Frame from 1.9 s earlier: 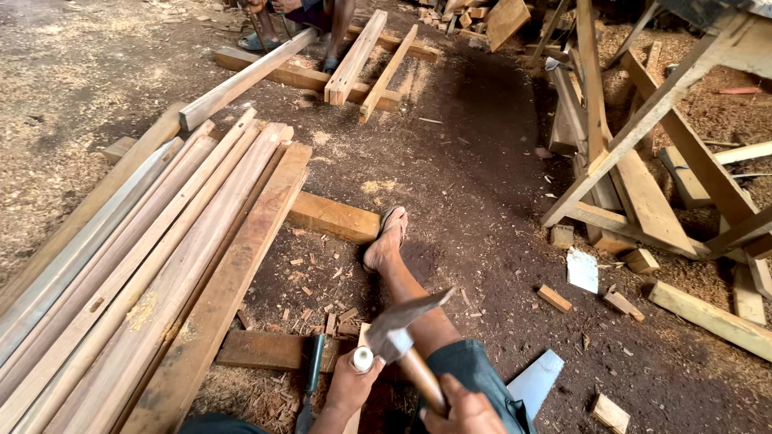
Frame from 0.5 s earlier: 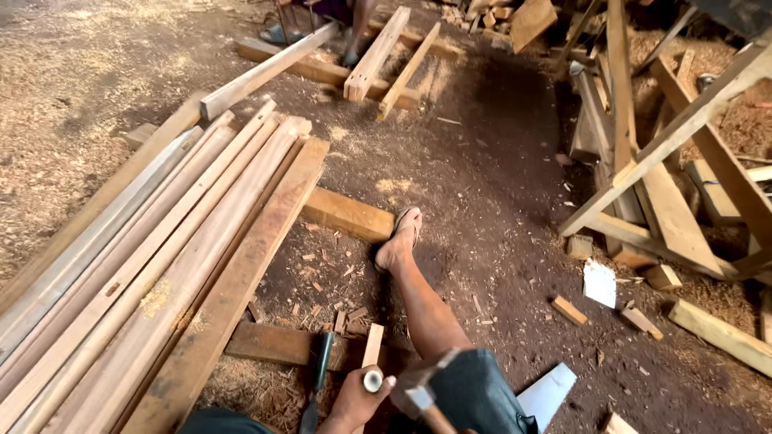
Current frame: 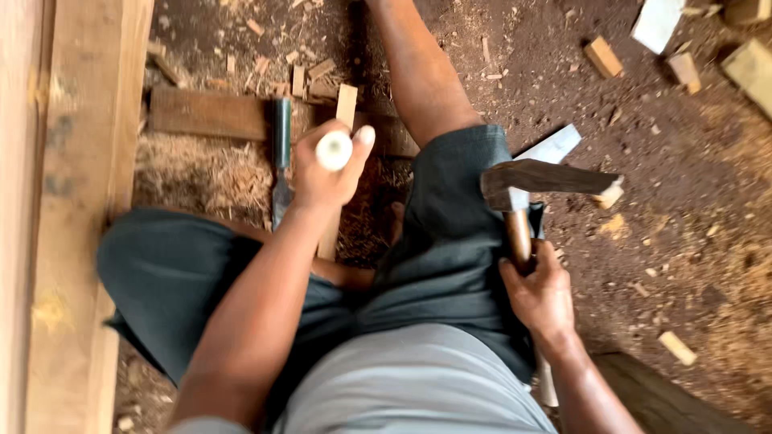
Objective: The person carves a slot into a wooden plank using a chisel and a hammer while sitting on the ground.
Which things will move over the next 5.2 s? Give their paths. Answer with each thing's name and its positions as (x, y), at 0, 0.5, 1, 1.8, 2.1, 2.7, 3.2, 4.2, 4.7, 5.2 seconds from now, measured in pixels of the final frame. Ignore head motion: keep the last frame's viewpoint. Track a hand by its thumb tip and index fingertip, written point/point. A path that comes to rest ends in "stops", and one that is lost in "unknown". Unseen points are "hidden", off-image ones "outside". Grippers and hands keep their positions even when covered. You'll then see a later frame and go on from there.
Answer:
chisel with white handle: (333, 151) (318, 128) (305, 131) (291, 134) (317, 125) (330, 132) (329, 167) (329, 125) (230, 80) (304, 94)
adze hammer with wooden handle: (519, 217) (527, 221) (533, 219) (537, 223) (532, 223) (374, 129) (372, 170) (499, 208) (523, 201) (528, 197)
left hand: (363, 138)/(349, 156) (350, 118)/(337, 138) (338, 112)/(329, 139) (316, 103)/(311, 119) (349, 111)/(341, 133) (359, 136)/(326, 110) (357, 157)/(325, 127) (361, 122)/(351, 140) (281, 71)/(267, 77) (336, 71)/(329, 102)
right hand: (502, 263)/(523, 255) (511, 258)/(532, 250) (517, 256)/(534, 248) (519, 261)/(538, 251) (514, 254)/(532, 248) (416, 192)/(421, 162) (416, 213)/(422, 192) (499, 252)/(516, 241) (511, 238)/(532, 225) (516, 233)/(536, 224)

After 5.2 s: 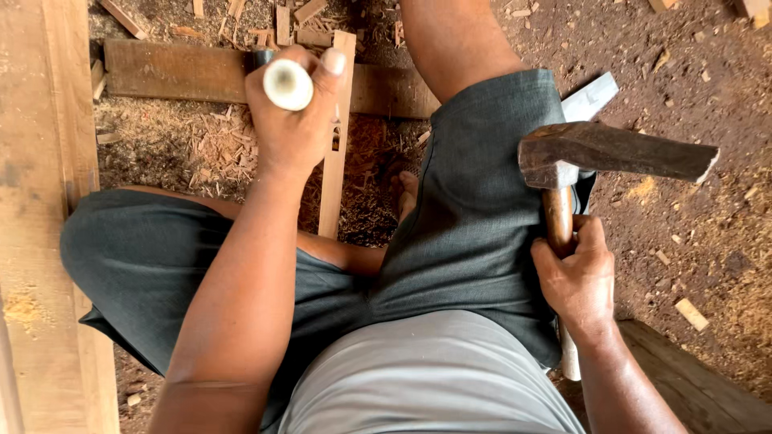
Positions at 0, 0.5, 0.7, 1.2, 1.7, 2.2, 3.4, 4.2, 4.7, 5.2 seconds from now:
chisel with white handle: (291, 88) (310, 87) (345, 93) (316, 89) (334, 85) (330, 73) (343, 82) (324, 90) (119, 62) (262, 148)
adze hammer with wooden handle: (557, 200) (555, 201) (554, 200) (554, 201) (555, 201) (555, 201) (552, 201) (441, 137) (548, 172) (559, 181)
left hand: (333, 59)/(323, 95) (358, 66)/(329, 103) (381, 91)/(356, 121) (362, 72)/(335, 106) (378, 69)/(352, 104) (378, 60)/(360, 82) (384, 74)/(366, 93) (370, 103)/(354, 104) (253, 39)/(204, 30) (303, 121)/(285, 139)
right hand: (541, 242)/(565, 232) (537, 243)/(561, 232) (537, 243)/(560, 231) (537, 245)/(560, 233) (539, 243)/(561, 232) (539, 245)/(561, 234) (535, 243)/(558, 233) (470, 204)/(488, 182) (527, 219)/(549, 220) (536, 219)/(555, 218)

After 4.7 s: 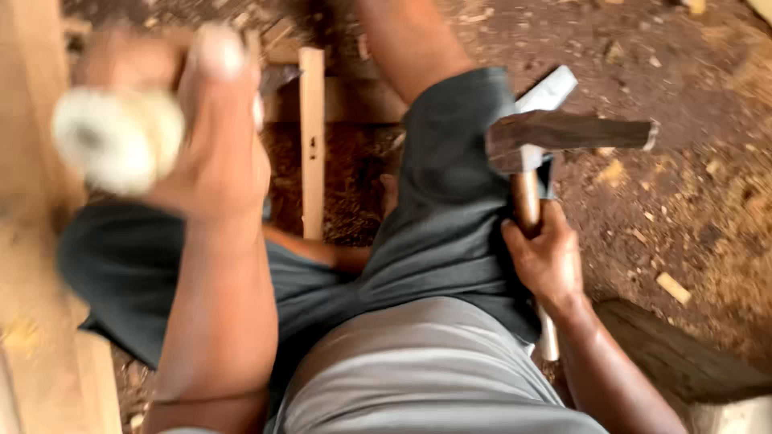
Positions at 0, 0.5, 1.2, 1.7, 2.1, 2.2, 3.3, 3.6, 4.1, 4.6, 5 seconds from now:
chisel with white handle: (133, 135) (258, 183) (313, 200) (315, 195) (307, 117) (308, 119) (313, 130) (328, 162) (325, 170) (331, 195) (329, 200)
adze hammer with wooden handle: (525, 182) (535, 190) (546, 190) (537, 186) (524, 168) (545, 165) (375, 169) (498, 173) (410, 195) (389, 210) (377, 211)
left hand: (244, 101)/(202, 100) (293, 156)/(279, 173) (350, 186)/(335, 193) (351, 178)/(332, 180) (350, 124)/(335, 130) (350, 125)/(336, 131) (352, 138)/(339, 126) (356, 169)/(343, 169) (353, 176)/(348, 172) (358, 192)/(360, 188) (369, 203)/(371, 197)
right hand: (509, 227)/(530, 226) (516, 227)/(534, 225) (523, 225)/(539, 225) (516, 222)/(530, 220) (480, 235)/(513, 221) (478, 237)/(514, 216) (410, 227)/(432, 213) (455, 257)/(480, 234) (437, 268)/(446, 237) (416, 235)/(418, 204) (415, 236)/(415, 202)

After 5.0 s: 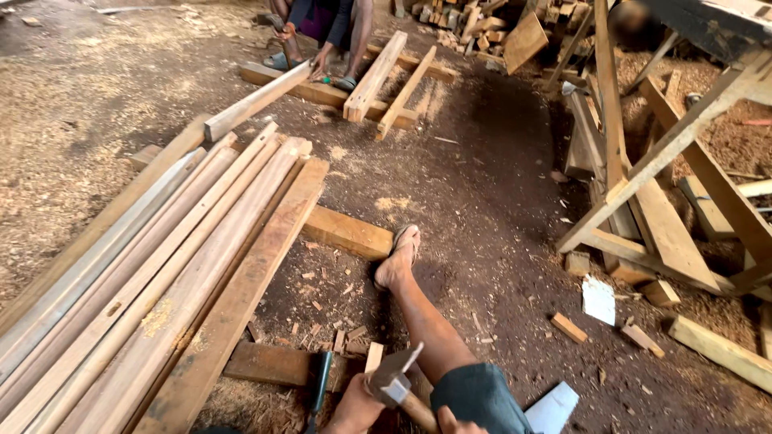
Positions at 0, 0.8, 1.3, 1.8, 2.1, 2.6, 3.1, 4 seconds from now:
chisel with white handle: (368, 383) (361, 375) hidden hidden hidden (370, 314) (348, 359) (371, 354)
adze hammer with wooden handle: (404, 395) (411, 385) (399, 383) (408, 365) (408, 352) (512, 369) (521, 368) (533, 380)
left hand: (398, 388)/(400, 384) (386, 379)/(388, 376) (394, 380)/(392, 377) (395, 361)/(393, 348) (392, 353)/(388, 342) (389, 304)/(379, 314) (372, 340)/(361, 349) (392, 349)/(382, 351)
right hand: (434, 421)/(434, 390) (440, 429)/(440, 392) (444, 429)/(440, 394) (447, 406)/(451, 391) (448, 386)/(447, 373) (509, 401)/(527, 407) (516, 401)/(529, 404) (524, 408)/(532, 409)

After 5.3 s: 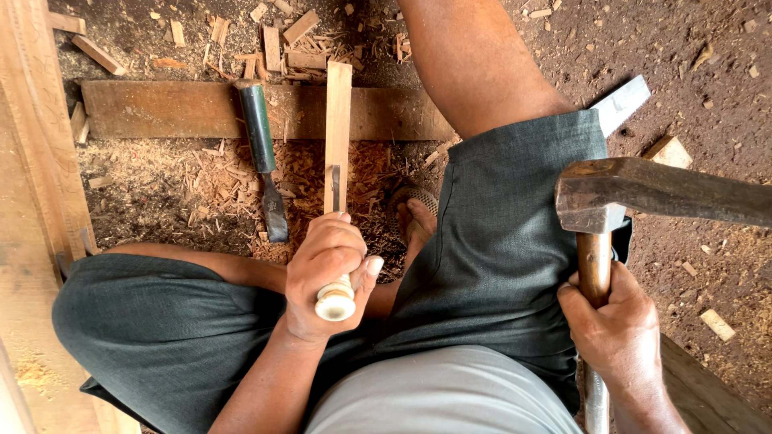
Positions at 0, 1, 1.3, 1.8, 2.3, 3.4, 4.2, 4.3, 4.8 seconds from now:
chisel with white handle: (335, 272) (340, 276) (326, 273) (329, 268) hidden (317, 182) (333, 178) (334, 183) (326, 190)
adze hammer with wooden handle: (594, 245) (592, 236) (593, 237) (567, 260) (437, 297) (402, 255) (413, 276) (422, 278) (412, 260)
left hand: (382, 259)/(361, 271) (384, 255)/(367, 267) (371, 249)/(352, 262) (371, 238)/(355, 251) (358, 193)/(344, 165) (376, 186)/(365, 167) (376, 184)/(365, 157) (374, 184)/(364, 159) (369, 184)/(362, 154)
right hand: (569, 288)/(580, 285) (568, 285)/(579, 283) (569, 285)/(579, 283) (549, 294)/(566, 291) (487, 343)/(506, 329) (457, 312)/(471, 289) (476, 346)/(493, 323) (470, 338)/(488, 315) (470, 323)/(484, 300)

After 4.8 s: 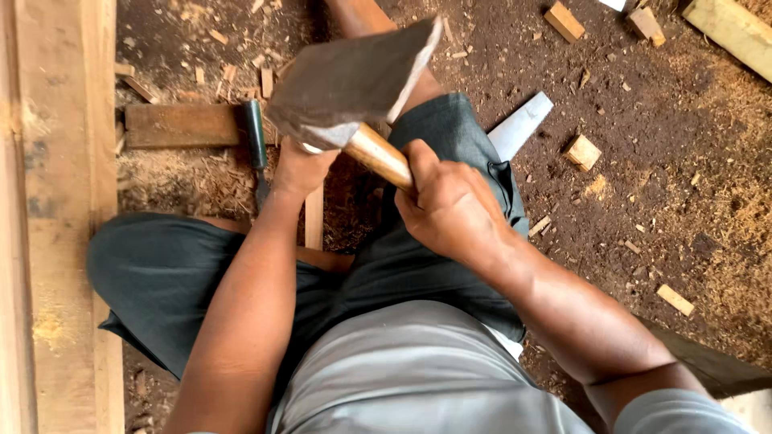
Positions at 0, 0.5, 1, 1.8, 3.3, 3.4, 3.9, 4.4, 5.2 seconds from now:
chisel with white handle: (311, 148) (306, 140) (155, 120) (262, 154) (298, 164) (306, 164) (303, 168) hidden hidden
adze hammer with wooden handle: (361, 140) (468, 177) (496, 163) (480, 151) (490, 155) (489, 154) (462, 172) (366, 173) (367, 162)
left hand: (342, 141)/(337, 123) (331, 121)/(318, 142) (276, 111)/(269, 126) (287, 128)/(279, 147) (326, 147)/(313, 153) (332, 149)/(319, 152) (330, 146)/(316, 149) (345, 152)/(325, 139) (325, 136)/(303, 117)
right hand: (406, 189)/(413, 171) (469, 210)/(483, 200) (482, 199)/(494, 197) (473, 187)/(479, 183) (477, 188)/(485, 188) (477, 188)/(485, 188) (455, 191)/(468, 186) (402, 196)/(400, 173) (407, 185)/(404, 170)

